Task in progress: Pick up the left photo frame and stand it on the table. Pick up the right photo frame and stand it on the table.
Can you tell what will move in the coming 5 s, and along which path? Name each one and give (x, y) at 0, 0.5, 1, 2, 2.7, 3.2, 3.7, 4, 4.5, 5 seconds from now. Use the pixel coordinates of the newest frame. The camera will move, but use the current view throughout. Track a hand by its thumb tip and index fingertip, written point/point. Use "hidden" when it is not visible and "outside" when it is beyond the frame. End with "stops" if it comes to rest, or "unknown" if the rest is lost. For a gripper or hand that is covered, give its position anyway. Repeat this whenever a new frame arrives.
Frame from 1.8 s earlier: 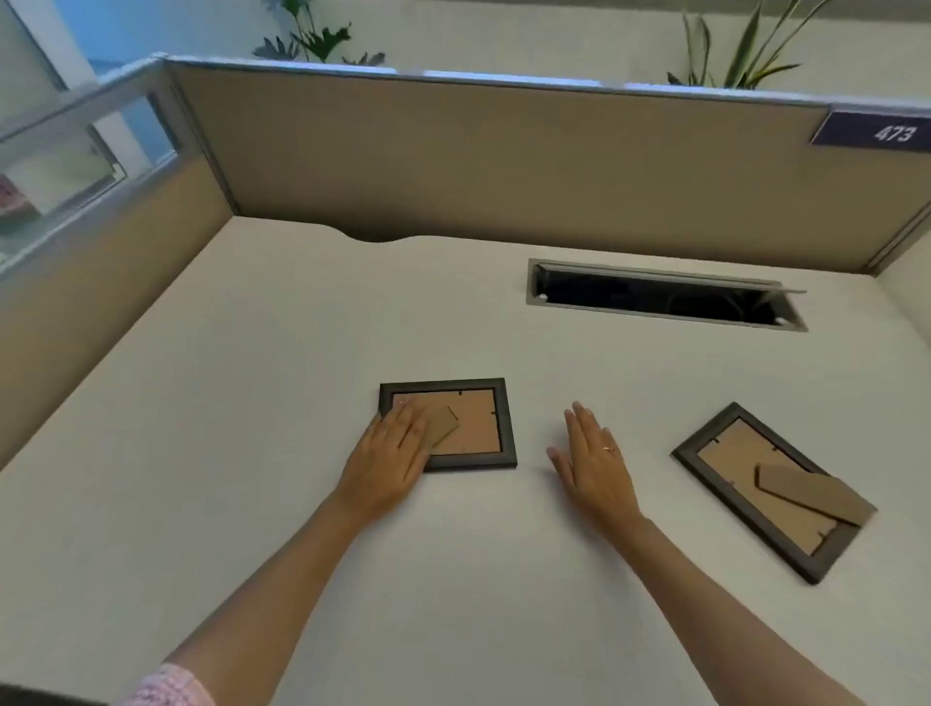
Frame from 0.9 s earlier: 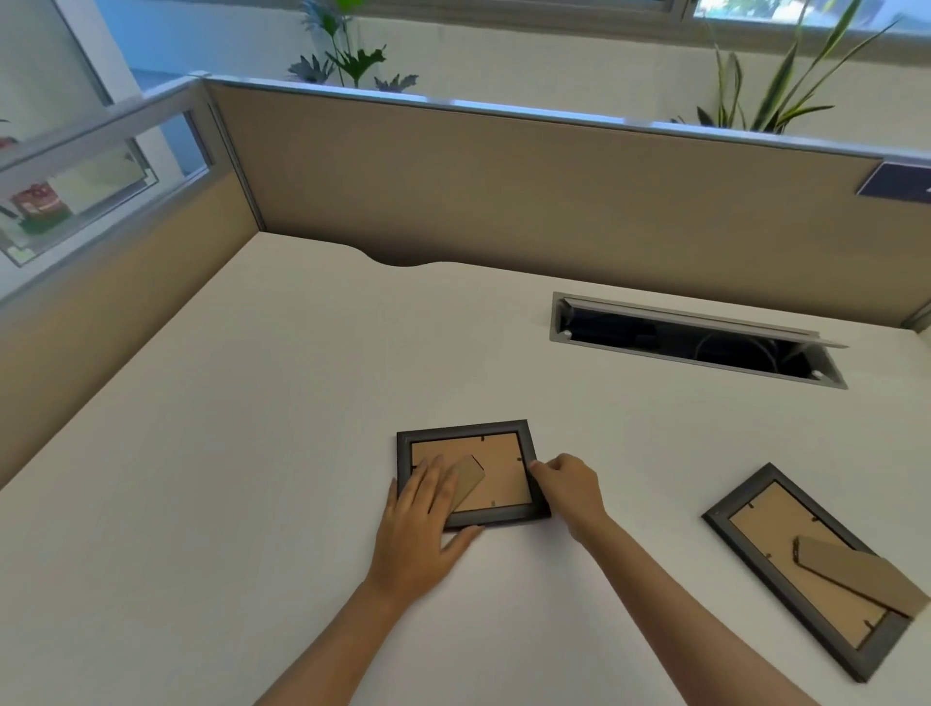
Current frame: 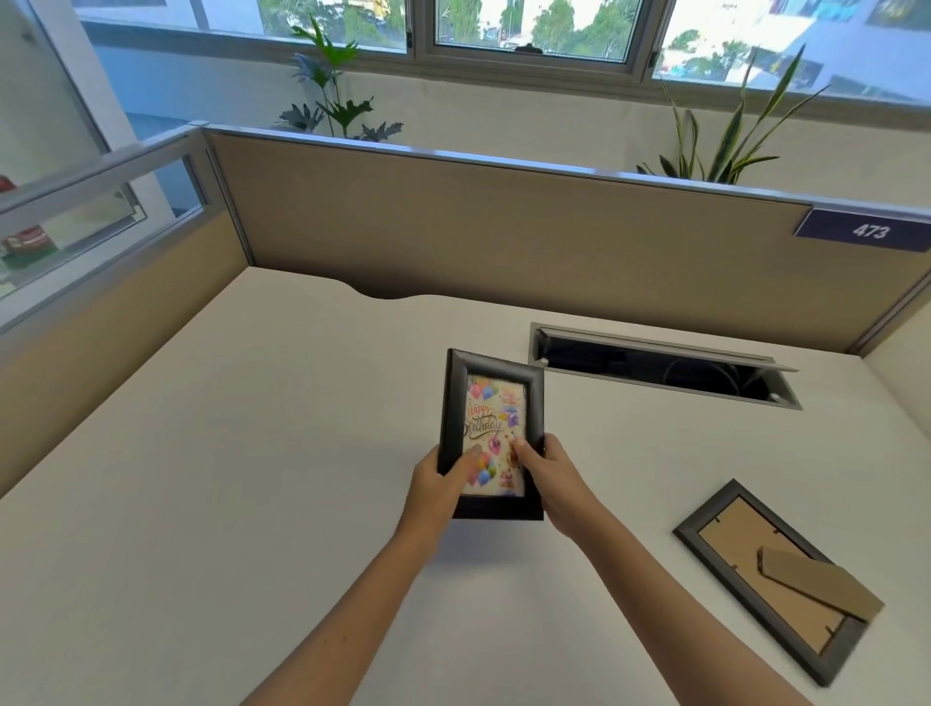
black photo frame with birthday picture: (493, 434) (520, 451) (513, 433) (468, 448) stops
brown photo frame with donut picture: (775, 578) (775, 578) (775, 578) (775, 578) (780, 574) (770, 569) (701, 535) (697, 526) (708, 425) (714, 450)
left hand: (476, 443)/(477, 438) (496, 453)/(508, 426) (459, 411)/(467, 421) (429, 445)/(419, 431) (635, 576)/(634, 550) (805, 610)/(703, 538) (692, 553)/(643, 507) (683, 542)/(642, 498) (707, 475)/(693, 421) (658, 444)/(689, 449)
right hand: (513, 439)/(516, 441) (532, 446)/(517, 445) (541, 431)/(539, 423) (501, 447)/(505, 431) (717, 517)/(714, 503) (808, 560)/(817, 552) (725, 548)/(747, 552) (713, 534)/(706, 521) (744, 431)/(682, 433) (722, 454)/(694, 451)

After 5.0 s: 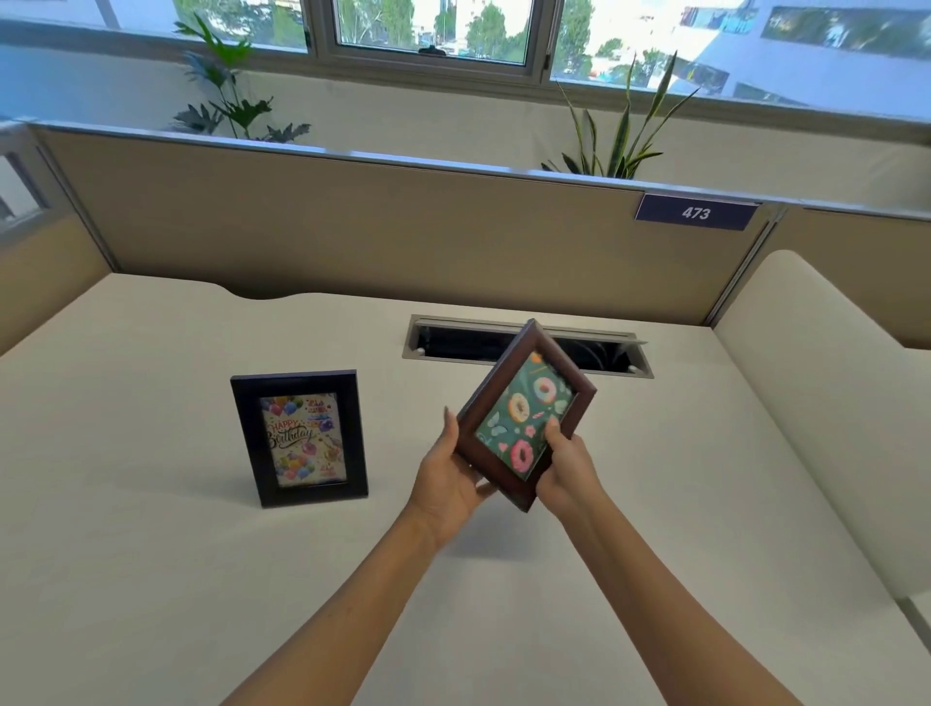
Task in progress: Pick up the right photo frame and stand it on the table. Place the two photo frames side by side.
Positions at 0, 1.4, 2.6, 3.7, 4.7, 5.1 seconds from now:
black photo frame with birthday picture: (303, 438) (303, 438) (315, 439) (222, 310) stops
brown photo frame with donut picture: (525, 415) (516, 455) stops
left hand: (461, 412)/(498, 416) (482, 445)/(479, 435) (261, 486)/(262, 474) (194, 356)/(175, 328) (307, 469)/(312, 448) (469, 507)/(462, 468)
right hand: (542, 419)/(527, 420) (542, 434)/(538, 426) (320, 451)/(327, 432) (230, 321)/(236, 312) (327, 506)/(324, 494) (550, 519)/(561, 513)

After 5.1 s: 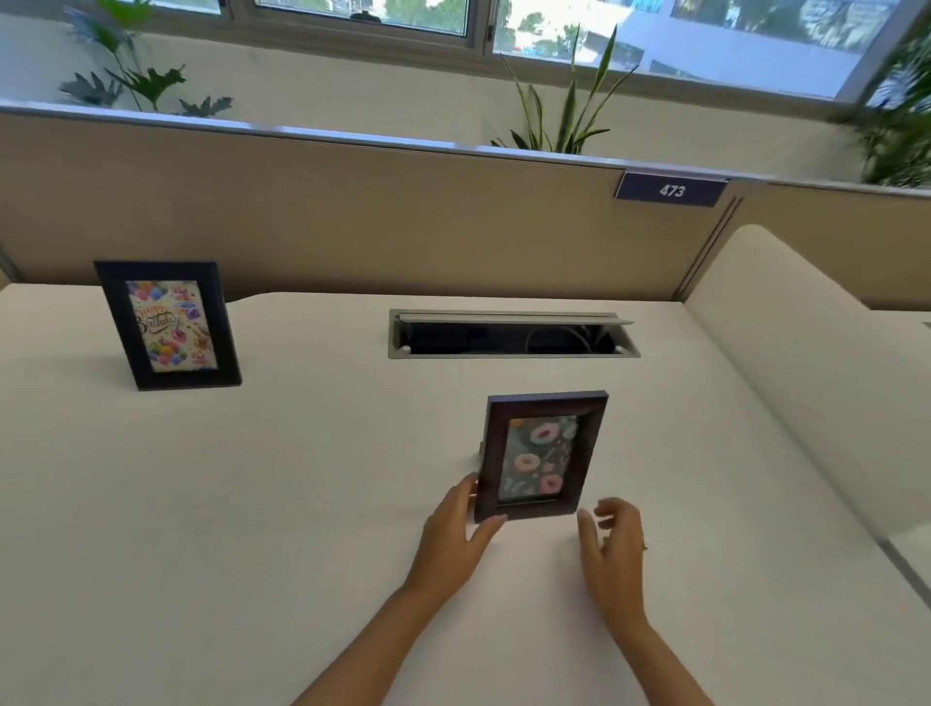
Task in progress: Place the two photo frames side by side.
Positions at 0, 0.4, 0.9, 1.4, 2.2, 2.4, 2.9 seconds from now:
brown photo frame with donut picture: (538, 457) (528, 454) (365, 398) (304, 334) (290, 323) stops
left hand: (503, 516)/(487, 475) (481, 499)/(479, 482) (295, 442)/(288, 420) (132, 400)/(114, 383) (145, 365)/(146, 358) (145, 365)/(145, 358) (144, 364)/(141, 352)
right hand: (583, 516)/(594, 509) (545, 462)/(537, 440) (379, 406)/(379, 390) (308, 340)/(318, 330) (281, 327)/(309, 323) (279, 327)/(308, 324) (287, 328)/(307, 321)

